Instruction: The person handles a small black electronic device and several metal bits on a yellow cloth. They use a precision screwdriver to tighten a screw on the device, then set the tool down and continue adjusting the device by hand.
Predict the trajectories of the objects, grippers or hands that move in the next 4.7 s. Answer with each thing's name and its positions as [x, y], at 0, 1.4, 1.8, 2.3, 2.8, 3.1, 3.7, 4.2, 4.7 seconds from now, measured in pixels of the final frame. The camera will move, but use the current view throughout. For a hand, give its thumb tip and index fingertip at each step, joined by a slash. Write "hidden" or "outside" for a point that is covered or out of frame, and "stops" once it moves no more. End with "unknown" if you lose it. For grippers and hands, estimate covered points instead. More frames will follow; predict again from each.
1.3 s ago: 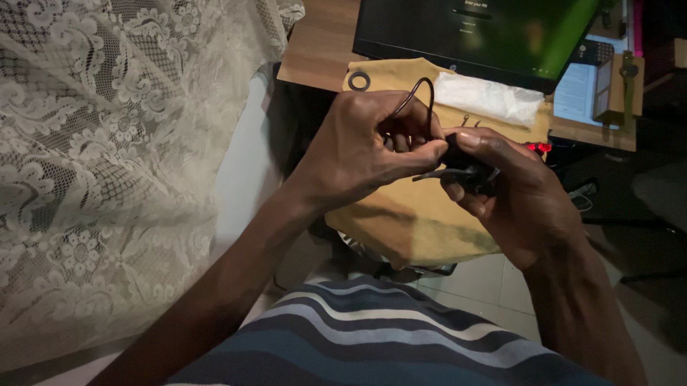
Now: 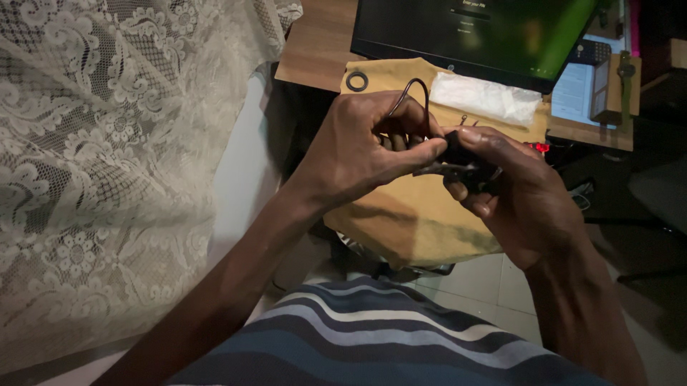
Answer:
black device with rubber strap: [468, 164] [466, 159] [470, 157] [468, 162] [471, 164] [476, 161] [481, 162] [480, 162] [486, 157]
short black USB cable: [419, 88] [418, 81] [417, 80] [418, 86] [417, 87] [399, 75] [419, 88] [413, 90] [402, 85]
left hand: [440, 146]/[429, 131] [442, 142]/[428, 134] [443, 140]/[429, 126] [439, 146]/[426, 136] [442, 147]/[428, 136] [432, 129]/[423, 121] [410, 113]/[402, 120] [405, 91]/[405, 90] [384, 86]/[384, 67]
right hand: [472, 132]/[454, 151] [471, 130]/[452, 148] [476, 126]/[452, 140] [471, 131]/[453, 150] [474, 130]/[453, 148] [481, 127]/[450, 137] [499, 131]/[462, 137] [497, 134]/[461, 139] [509, 131]/[472, 125]

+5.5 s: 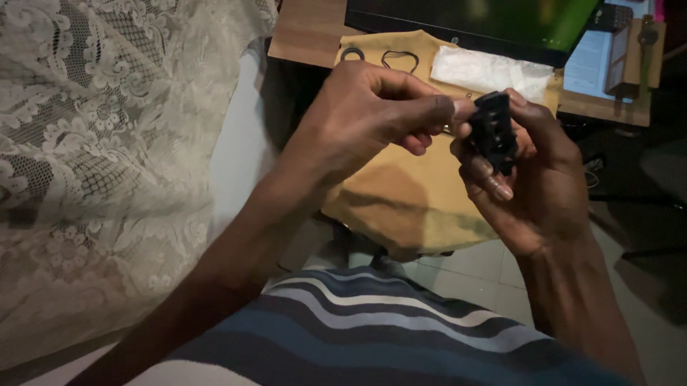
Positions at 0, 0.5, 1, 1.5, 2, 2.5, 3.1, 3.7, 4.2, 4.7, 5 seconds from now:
black device with rubber strap: [494, 131] [484, 138] [503, 125] [507, 126] [501, 127] [499, 129] [492, 139] [481, 140] [489, 132] [481, 131] [498, 129]
left hand: [464, 104]/[454, 119] [449, 113]/[447, 116] [472, 107]/[469, 92] [480, 103]/[486, 89] [474, 100]/[481, 86] [475, 101]/[475, 89] [467, 114]/[468, 104] [453, 112]/[456, 97] [455, 107]/[464, 73] [462, 99]/[465, 64] [467, 91]/[470, 63]
right hand: [521, 96]/[474, 114] [508, 107]/[463, 132] [512, 97]/[477, 126] [518, 94]/[486, 128] [517, 94]/[473, 126] [520, 92]/[483, 129] [512, 101]/[471, 116] [505, 107]/[469, 115] [513, 95]/[470, 110] [515, 81]/[473, 114] [519, 82]/[490, 111]

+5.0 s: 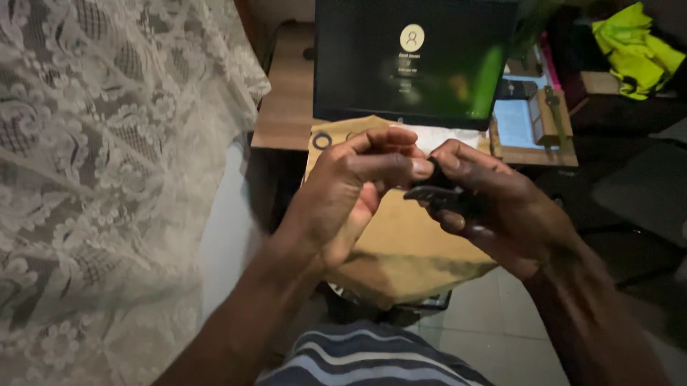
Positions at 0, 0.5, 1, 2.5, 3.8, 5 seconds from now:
black device with rubber strap: [442, 189] [455, 179] [454, 169] [354, 194] [357, 200] [333, 200]
silver precision screwdriver: hidden hidden [415, 181] [405, 180] [405, 181] [397, 176]
small silver screwdriver cap: hidden hidden hidden [382, 176] [383, 173] [380, 157]
left hand: [410, 164]/[412, 140] [412, 163]/[414, 142] [406, 189]/[436, 135] [358, 201]/[346, 188] [361, 216]/[350, 186] [342, 209]/[326, 190]
right hand: [451, 151]/[435, 173] [456, 151]/[435, 182] [470, 151]/[432, 185] [424, 190]/[422, 180] [409, 191]/[413, 175] [414, 178]/[400, 182]

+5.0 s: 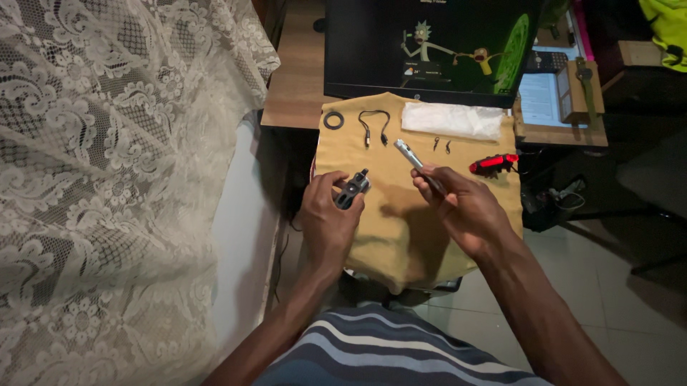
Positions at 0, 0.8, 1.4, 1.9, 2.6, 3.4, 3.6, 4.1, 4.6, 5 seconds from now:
silver precision screwdriver: [418, 164] [427, 168] [428, 168] [431, 184] [435, 196] [433, 197] [436, 197] [440, 193] stops
small silver screwdriver cap: [399, 144] [417, 132] [418, 151] [411, 169] [416, 190] [403, 193] [402, 190] [408, 185] [405, 183] hidden
left hand: [359, 197]/[343, 178] [411, 127]/[420, 116] [414, 141]/[420, 135] [394, 165]/[396, 142] [414, 183]/[407, 182] [402, 176]/[397, 209] [402, 172]/[400, 205] [403, 168]/[408, 194] [395, 176]/[415, 175] [420, 197]/[410, 188]
right hand: [435, 167]/[420, 170] [441, 172]/[419, 159] [441, 190]/[432, 175] [442, 204]/[441, 186] [445, 214]/[445, 196] [446, 214]/[446, 196] [448, 213]/[448, 196] [447, 208]/[446, 192] [454, 201]/[450, 188] [456, 201]/[449, 190]

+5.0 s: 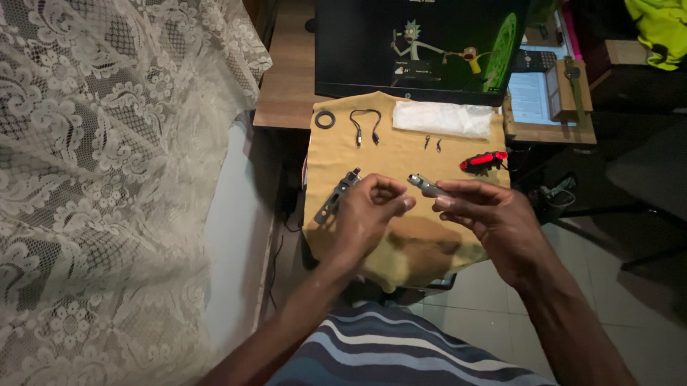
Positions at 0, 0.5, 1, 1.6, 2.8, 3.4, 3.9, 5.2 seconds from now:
silver precision screwdriver: [432, 189] [436, 185] [438, 186] [437, 187] [449, 161] [464, 145] [467, 147] [418, 141]
bunch of metal screwdriver bits: hidden hidden hidden hidden [398, 190] [407, 192] [416, 199] [401, 199]
left hand: [413, 197]/[403, 188] [409, 191]/[404, 187] [406, 180]/[408, 172] [387, 151]/[431, 140] [392, 142]/[435, 127] [405, 149]/[448, 146] [416, 157]/[445, 173] [408, 172]/[435, 166]
right hand: [449, 201]/[441, 190] [455, 196]/[447, 187] [458, 193]/[451, 187] [455, 192]/[450, 180] [455, 165]/[469, 130] [468, 149]/[492, 112] [475, 139]/[495, 118] [439, 183]/[439, 169]

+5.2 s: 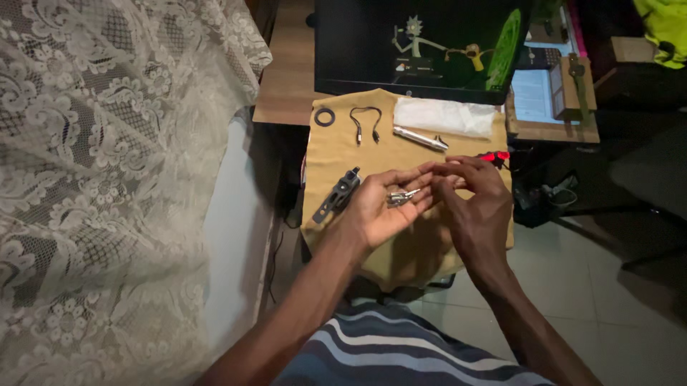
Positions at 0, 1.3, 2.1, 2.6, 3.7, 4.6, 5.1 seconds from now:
bunch of metal screwdriver bits: [401, 197] [398, 194] [381, 210] [376, 218] [390, 217] [392, 206] [379, 208]
single metal screwdriver bit: hidden hidden [457, 170] [434, 184] hidden hidden hidden
single metal screwdriver bit: hidden hidden hidden hidden [403, 209] [462, 162] [430, 187]
left hand: [409, 170]/[436, 164] [384, 153]/[426, 159] [380, 184]/[411, 165] [372, 192]/[403, 172] [376, 167]/[425, 178] [379, 164]/[425, 166] [376, 180]/[411, 167]
right hand: [440, 181]/[440, 167] [412, 202]/[411, 184] [460, 180]/[469, 175] [439, 191]/[446, 184] [403, 220]/[395, 203] [475, 169]/[472, 167] [442, 195]/[446, 189]

